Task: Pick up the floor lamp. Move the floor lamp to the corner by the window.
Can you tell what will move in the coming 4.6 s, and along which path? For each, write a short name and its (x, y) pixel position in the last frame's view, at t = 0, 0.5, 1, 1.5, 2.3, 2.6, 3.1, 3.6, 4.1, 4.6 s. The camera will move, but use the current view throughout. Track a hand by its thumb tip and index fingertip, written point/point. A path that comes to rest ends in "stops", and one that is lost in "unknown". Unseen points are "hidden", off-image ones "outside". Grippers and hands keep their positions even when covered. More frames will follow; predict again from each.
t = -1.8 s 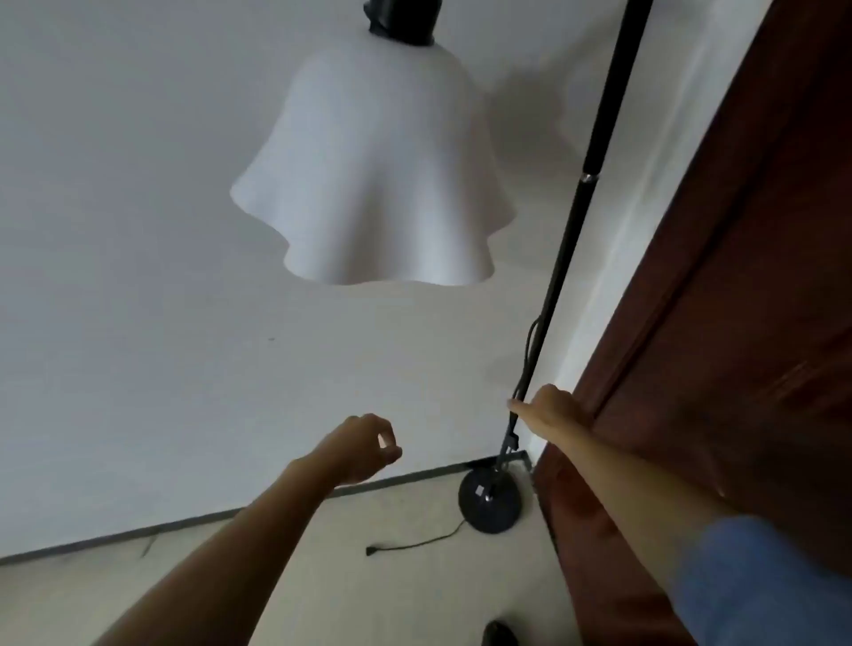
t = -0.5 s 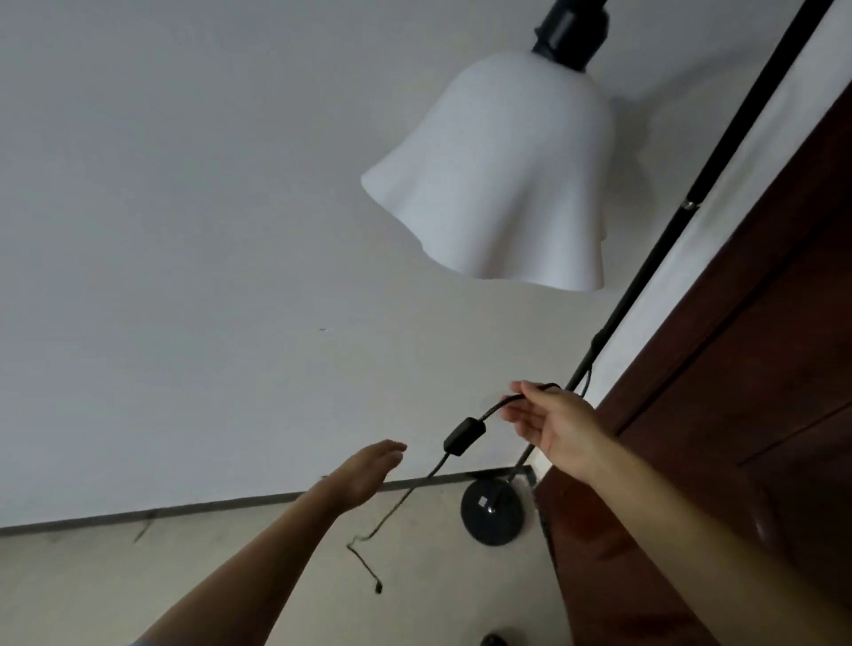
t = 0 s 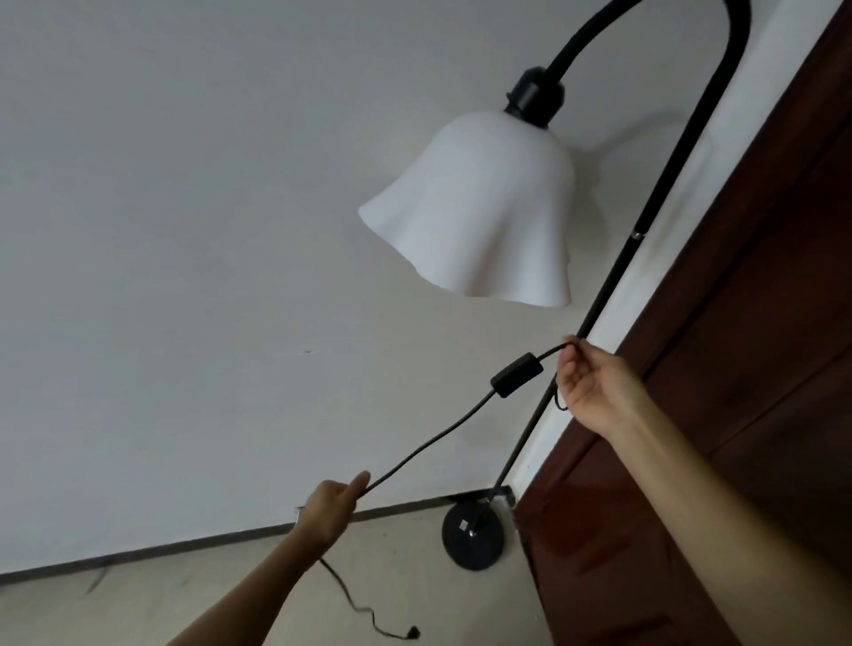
black floor lamp with white shade: (602, 300) (602, 300) (602, 300) (602, 300) (591, 301) (541, 300) (287, 322) outside hidden hidden
black lamp cord with switch and plug: (433, 441) (433, 426) (447, 435) (447, 470) (461, 441) (459, 488) (289, 582) outside outside hidden
left hand: (370, 471)/(348, 514) (357, 412)/(335, 442) (349, 421)/(332, 463) (378, 417)/(348, 449) (422, 436)/(423, 461) (404, 456)/(408, 483) (196, 627)/outside outside unknown
right hand: (570, 341)/(562, 344) (597, 393)/(531, 394) (636, 382)/(628, 397) (577, 432)/(570, 457) (528, 371)/(544, 392) (497, 371)/(525, 394) (319, 422)/(362, 439) outside outside unknown

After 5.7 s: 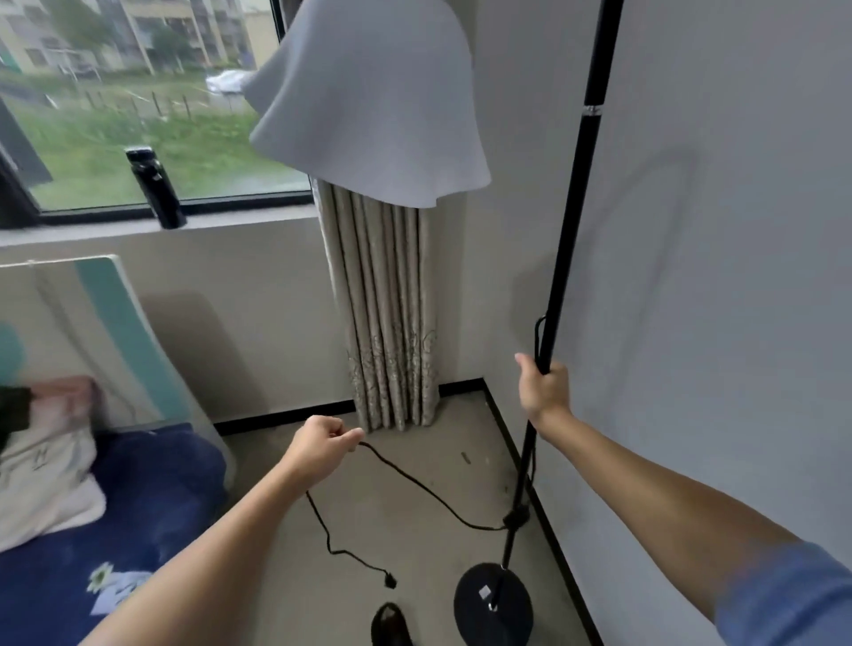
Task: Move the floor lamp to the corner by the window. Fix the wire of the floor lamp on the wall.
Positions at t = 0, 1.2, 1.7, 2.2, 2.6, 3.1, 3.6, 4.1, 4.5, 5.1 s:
black floor lamp with white shade: (566, 246) (475, 240) (459, 237) (445, 336) stops
black lamp cord with switch and plug: (413, 480) (416, 273) (417, 274) (422, 289) (451, 311) (477, 371) (503, 384) (510, 382) (507, 388) (525, 394)
left hand: (361, 432)/(346, 456) (399, 272)/(396, 272) (397, 275)/(397, 271) (406, 302)/(403, 301) (444, 336)/(443, 338) (472, 402)/(471, 403) (501, 406)/(499, 409) (503, 410)/(503, 413) (501, 416)/(487, 411) (493, 400)/(498, 394)
right hand: (521, 358)/(542, 380) (455, 242)/(463, 244) (443, 247)/(448, 248) (476, 308)/(484, 319) (505, 372)/(506, 379) (501, 450)/(503, 456) (521, 449)/(524, 454) (521, 413)/(521, 417) (502, 385)/(502, 384) (523, 392)/(516, 394)

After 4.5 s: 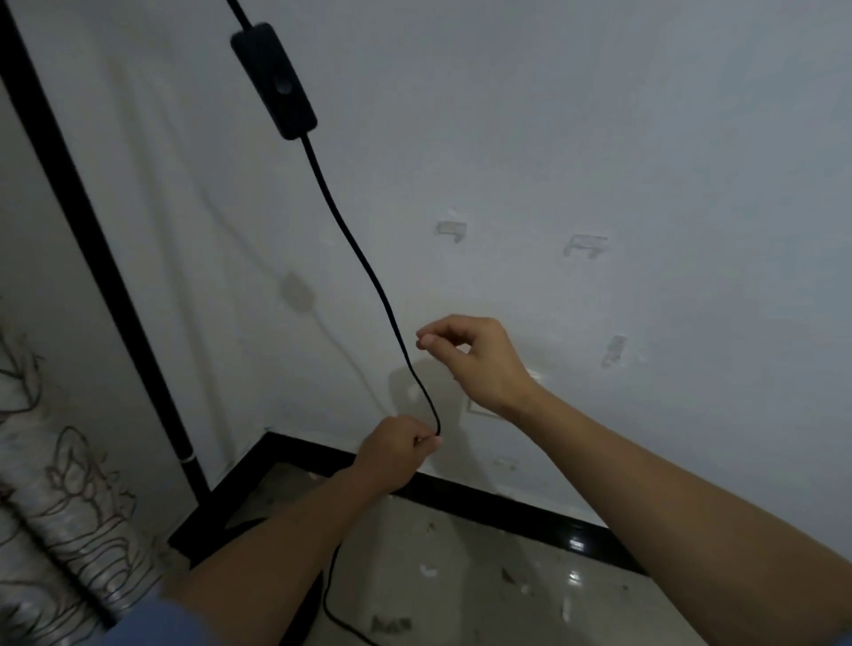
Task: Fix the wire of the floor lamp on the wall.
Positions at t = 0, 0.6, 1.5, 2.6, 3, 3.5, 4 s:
black lamp cord with switch and plug: (406, 357) (498, 308) (430, 235) (439, 225) (445, 226) (471, 234) (536, 268)
left hand: (439, 434)/(410, 454) (380, 422)/(370, 407) (396, 230)/(401, 236) (394, 213)/(399, 215) (384, 209)/(393, 212) (461, 249)/(462, 241) (516, 258)/(508, 260)
right hand: (426, 335)/(417, 337) (489, 310)/(471, 332) (467, 228)/(475, 246) (486, 225)/(487, 231) (482, 280)/(480, 282) (526, 322)/(517, 337) (616, 302)/(619, 326)

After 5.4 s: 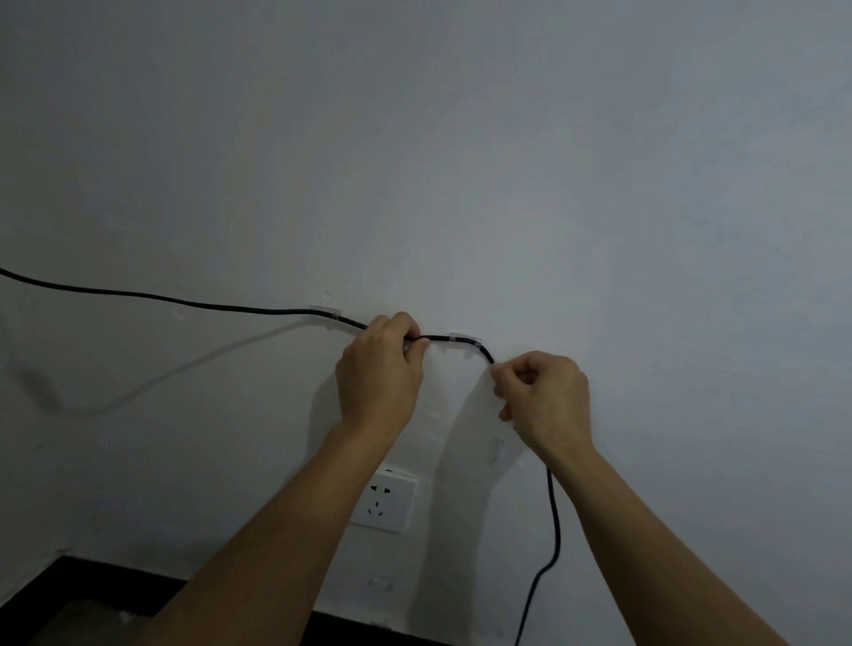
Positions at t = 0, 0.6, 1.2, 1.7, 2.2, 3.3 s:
left hand: (422, 333)/(414, 338) (461, 511)/(471, 512) (503, 555)/(519, 583) (497, 561)/(501, 608) (512, 561)/(517, 609) (430, 523)/(422, 541)
right hand: (498, 358)/(496, 380) (524, 407)/(524, 429) (533, 384)/(522, 398) (481, 431)/(496, 437) (495, 421)/(517, 444) (468, 469)/(470, 505)

